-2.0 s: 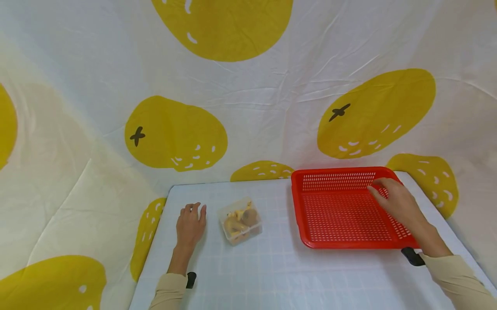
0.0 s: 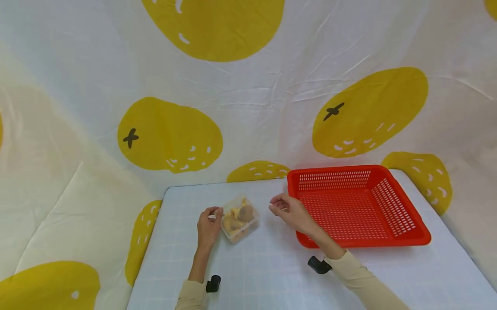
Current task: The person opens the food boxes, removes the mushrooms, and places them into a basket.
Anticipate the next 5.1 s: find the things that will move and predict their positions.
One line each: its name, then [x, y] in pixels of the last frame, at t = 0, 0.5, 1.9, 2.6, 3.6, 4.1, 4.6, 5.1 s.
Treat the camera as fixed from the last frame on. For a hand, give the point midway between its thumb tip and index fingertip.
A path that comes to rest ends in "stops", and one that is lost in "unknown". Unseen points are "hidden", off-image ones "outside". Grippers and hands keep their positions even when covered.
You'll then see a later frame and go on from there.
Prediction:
left hand: [219, 210] [224, 219] [225, 228] [220, 224] [211, 220] stops
right hand: [270, 208] [254, 220] [237, 231] [244, 206] [233, 189] [232, 182] [236, 188] [238, 197]

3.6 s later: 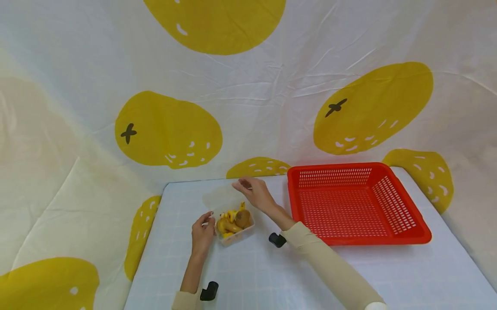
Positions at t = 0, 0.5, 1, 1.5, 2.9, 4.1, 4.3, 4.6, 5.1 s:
tan mushroom with brown cap: [243, 219] [243, 219] [243, 219] [243, 219] [243, 222] [273, 192] [283, 188] [298, 185] [307, 191]
right hand: [233, 186] [232, 179] [236, 185] [238, 194] [238, 223] [273, 194] [284, 191] [300, 189] [309, 194]

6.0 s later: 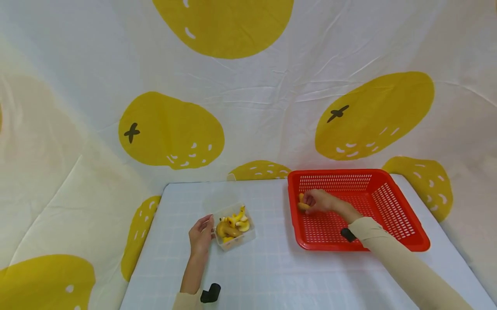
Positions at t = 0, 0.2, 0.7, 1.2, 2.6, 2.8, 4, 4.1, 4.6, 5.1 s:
small yellow chanterelle mushroom: hidden hidden hidden hidden [232, 222] [231, 221] [270, 198] [275, 197] [298, 197] [311, 211]
right hand: [305, 210] [303, 203] [290, 194] [265, 199] [228, 225] [227, 225] [269, 202] [274, 200] [298, 200] [310, 213]

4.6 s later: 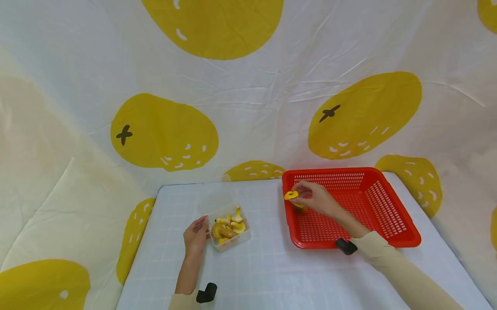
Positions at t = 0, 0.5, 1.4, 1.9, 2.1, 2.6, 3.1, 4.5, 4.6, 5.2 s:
small yellow chanterelle mushroom: [292, 196] [304, 210] [303, 222] stops
large tan mushroom with thick stem: [221, 231] [221, 231] [221, 231] [221, 231] [221, 231] [221, 231] [221, 231] [223, 224] [225, 222] [251, 207]
right hand: [292, 199] [304, 212] [304, 218] [293, 206] [285, 203] [261, 204] [241, 212] [225, 224] [227, 221] [250, 207]

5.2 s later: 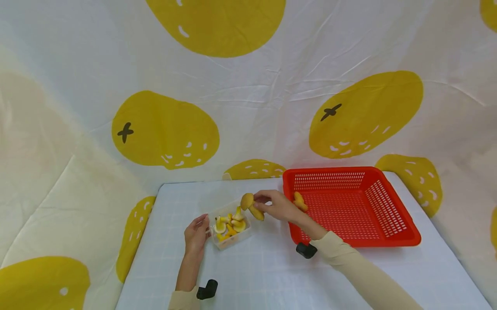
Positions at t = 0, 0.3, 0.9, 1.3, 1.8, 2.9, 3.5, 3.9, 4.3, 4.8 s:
large tan mushroom with thick stem: [252, 206] [269, 200] [299, 200] [310, 210] [312, 227] [311, 231] stops
right hand: [251, 205] [270, 199] [301, 200] [312, 210] [313, 225] [302, 213] [275, 204] [258, 205] [242, 211] [231, 222]

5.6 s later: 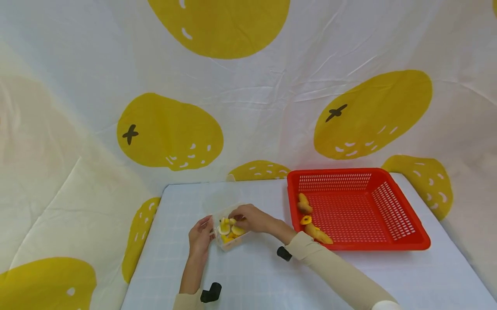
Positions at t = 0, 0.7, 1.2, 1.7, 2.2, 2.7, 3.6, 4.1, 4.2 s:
small yellow and white mushroom: [237, 227] [255, 212] [280, 199] [299, 192] [311, 192] [314, 197] stops
right hand: [230, 224] [250, 206] [277, 193] [298, 185] [310, 184] [313, 193] [316, 190] [308, 187] [305, 186]

